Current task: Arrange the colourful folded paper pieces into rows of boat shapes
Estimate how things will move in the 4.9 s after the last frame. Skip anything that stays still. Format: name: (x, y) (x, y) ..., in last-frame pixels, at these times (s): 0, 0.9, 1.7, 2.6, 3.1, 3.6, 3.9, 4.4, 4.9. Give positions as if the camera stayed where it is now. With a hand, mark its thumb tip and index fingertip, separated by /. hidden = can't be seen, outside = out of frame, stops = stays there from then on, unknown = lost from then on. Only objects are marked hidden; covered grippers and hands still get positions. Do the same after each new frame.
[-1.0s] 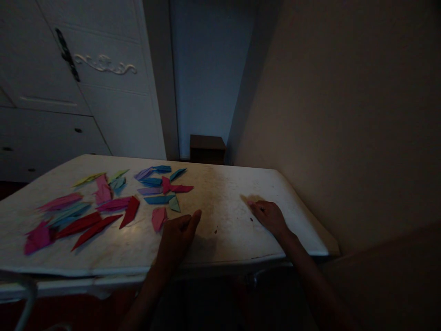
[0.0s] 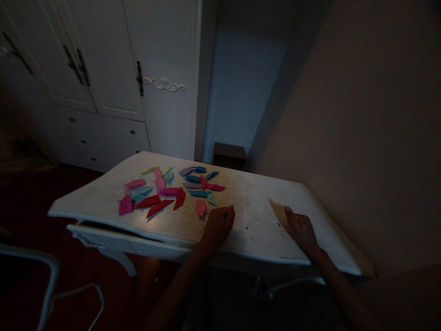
blue folded paper piece: (193, 179) (193, 179) (194, 176) (291, 189) (305, 186) stops
left hand: (233, 206)/(226, 223) (231, 208)/(224, 224) (230, 210)/(220, 222) (243, 214)/(230, 225) (279, 227)/(267, 237) (278, 231)/(267, 242) (279, 232)/(267, 243) (278, 232)/(266, 243) (278, 229)/(267, 239)
right hand: (284, 208)/(295, 227) (202, 176)/(207, 180) (192, 173)/(195, 175) (291, 188)/(287, 183) (302, 185)/(304, 189) (306, 189)/(305, 187) (304, 190)/(304, 191) (303, 189)/(306, 188) (302, 187)/(305, 185)

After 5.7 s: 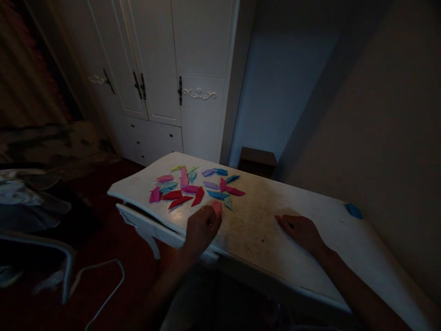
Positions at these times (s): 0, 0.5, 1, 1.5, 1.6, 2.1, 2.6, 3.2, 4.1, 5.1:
light pink folded paper piece: (217, 208) (217, 208) (216, 206) (218, 214) (217, 214) (209, 205) (231, 212) (231, 216) (236, 210) (255, 203)
left hand: (221, 213)/(214, 224) (217, 213)/(219, 213) (210, 202)/(212, 205) (216, 196)/(215, 205) (216, 197)/(216, 204) (207, 192)/(213, 199) (215, 190)/(214, 198) (234, 220)/(230, 213) (230, 213)/(231, 214) (251, 195)/(251, 198)

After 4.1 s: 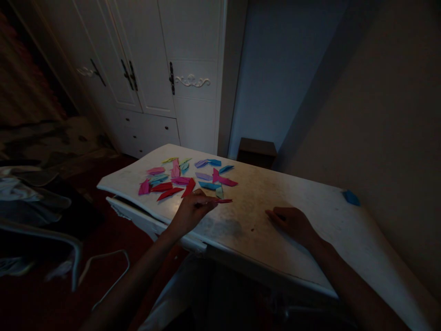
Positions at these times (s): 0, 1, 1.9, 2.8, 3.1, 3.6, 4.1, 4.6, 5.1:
light pink folded paper piece: (224, 200) (244, 192) (314, 188) (330, 189) (331, 193) (333, 192) stops
left hand: (217, 203)/(219, 205) (238, 184)/(240, 188) (313, 179)/(313, 179) (332, 179)/(332, 177) (339, 195)/(334, 194) (342, 193)/(337, 192) (320, 174)/(323, 174) (305, 198)/(307, 200) (268, 222)/(274, 221)
right hand: (267, 211)/(280, 224) (271, 214)/(279, 226) (286, 221)/(291, 235) (272, 226)/(275, 233) (274, 227)/(275, 231) (274, 227)/(275, 231) (280, 225)/(280, 231) (279, 221)/(290, 236) (295, 216)/(302, 235)

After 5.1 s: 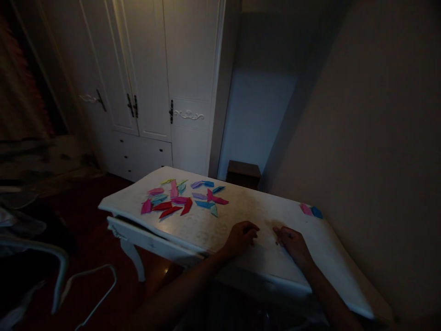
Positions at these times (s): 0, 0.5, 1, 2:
left hand: (255, 232)/(259, 231) (249, 235)/(254, 234) (240, 231)/(247, 232) (241, 234)/(245, 235)
right hand: (274, 226)/(281, 243) (266, 229)/(276, 243) (217, 192)/(224, 199) (181, 207)/(177, 204)

